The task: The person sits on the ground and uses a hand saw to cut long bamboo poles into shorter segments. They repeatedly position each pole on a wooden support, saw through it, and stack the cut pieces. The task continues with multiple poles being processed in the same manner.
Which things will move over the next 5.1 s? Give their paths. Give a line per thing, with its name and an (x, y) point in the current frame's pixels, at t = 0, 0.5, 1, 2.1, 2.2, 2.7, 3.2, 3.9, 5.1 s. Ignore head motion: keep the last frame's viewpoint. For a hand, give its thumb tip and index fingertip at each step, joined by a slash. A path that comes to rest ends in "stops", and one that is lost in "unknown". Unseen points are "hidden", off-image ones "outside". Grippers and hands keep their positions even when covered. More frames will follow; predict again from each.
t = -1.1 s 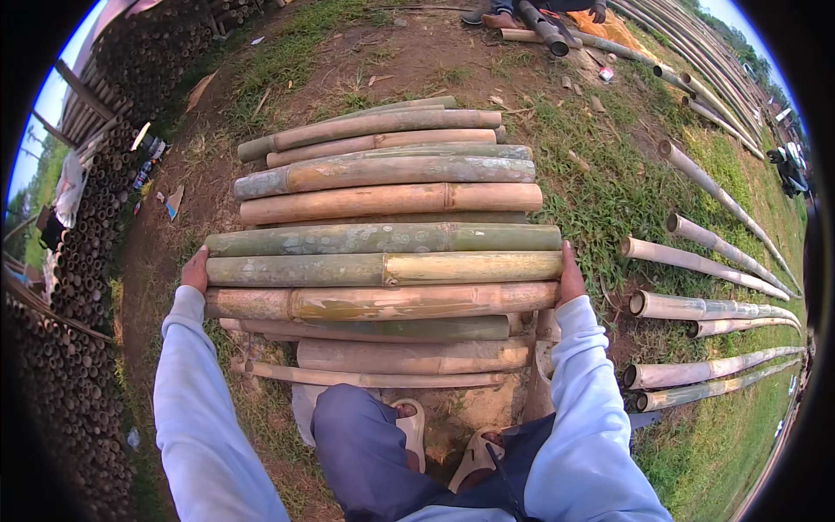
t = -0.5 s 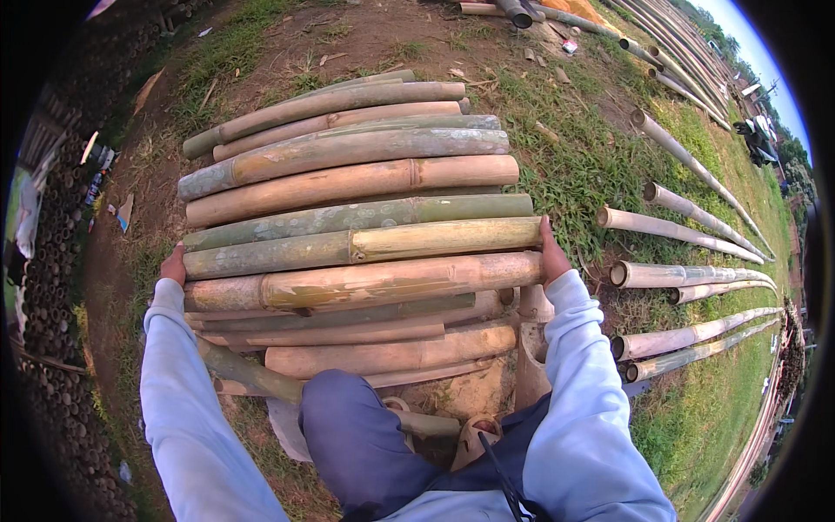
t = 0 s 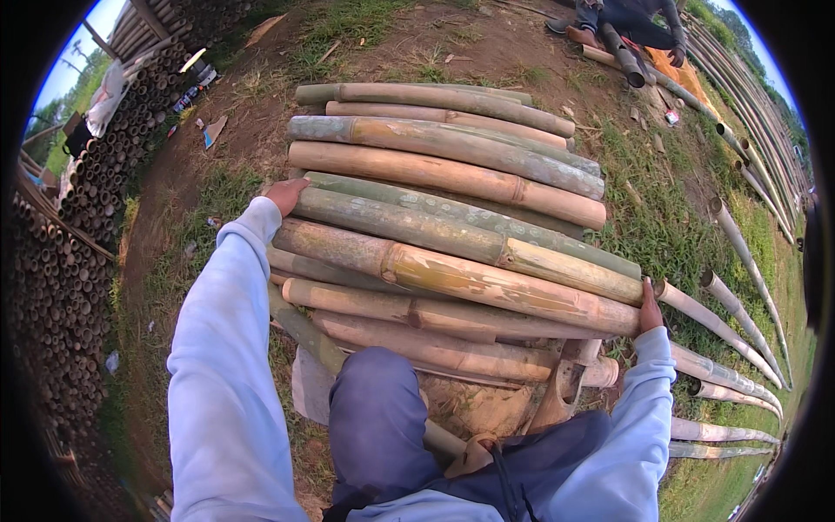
bundle of three cut bamboo segments: (467, 248) (457, 300) (459, 298) (460, 292) (456, 293) (503, 336) (506, 334) outside (23, 228)
left hand: (303, 183)/(305, 182) (311, 239)/(317, 240) (302, 245)/(313, 243) (311, 248)/(323, 236) (305, 241)/(318, 229) (284, 243)/(300, 231) (299, 237)/(315, 233) unknown
right hand: (646, 279)/(635, 283) (654, 312)/(637, 313) (653, 319)/(640, 312) (656, 315)/(641, 311) (660, 315)/(643, 311) (703, 344)/(679, 344) (692, 349)/(667, 356) (751, 444)/(729, 444) unknown

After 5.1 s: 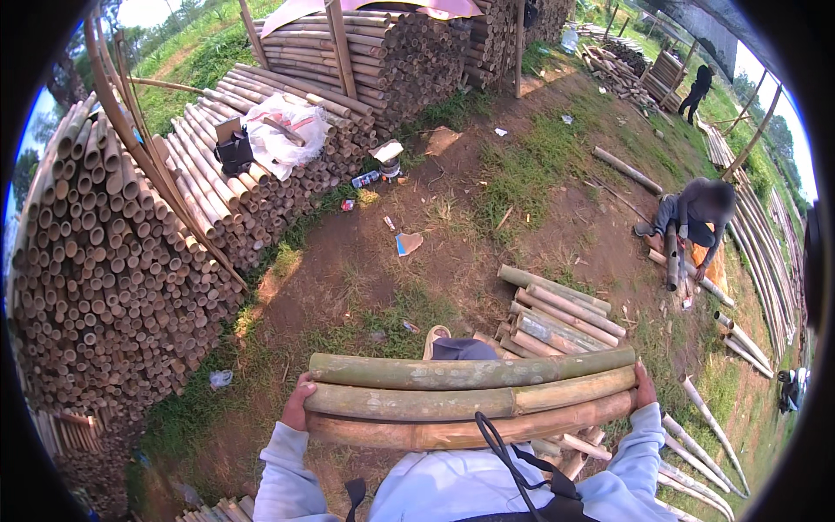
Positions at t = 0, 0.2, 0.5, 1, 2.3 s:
bundle of three cut bamboo segments: (475, 402) (478, 349) (493, 275) (513, 183) (580, 83)
left hand: (312, 385)/(321, 370) (328, 318)/(337, 310) (361, 218)/(367, 221) (437, 123)/(437, 132) (535, 46)/(535, 53)
right hand: (641, 363)/(628, 364) (634, 336)/(626, 337) (633, 296)/(622, 304) (651, 245)/(639, 256) (652, 133)/(645, 141)

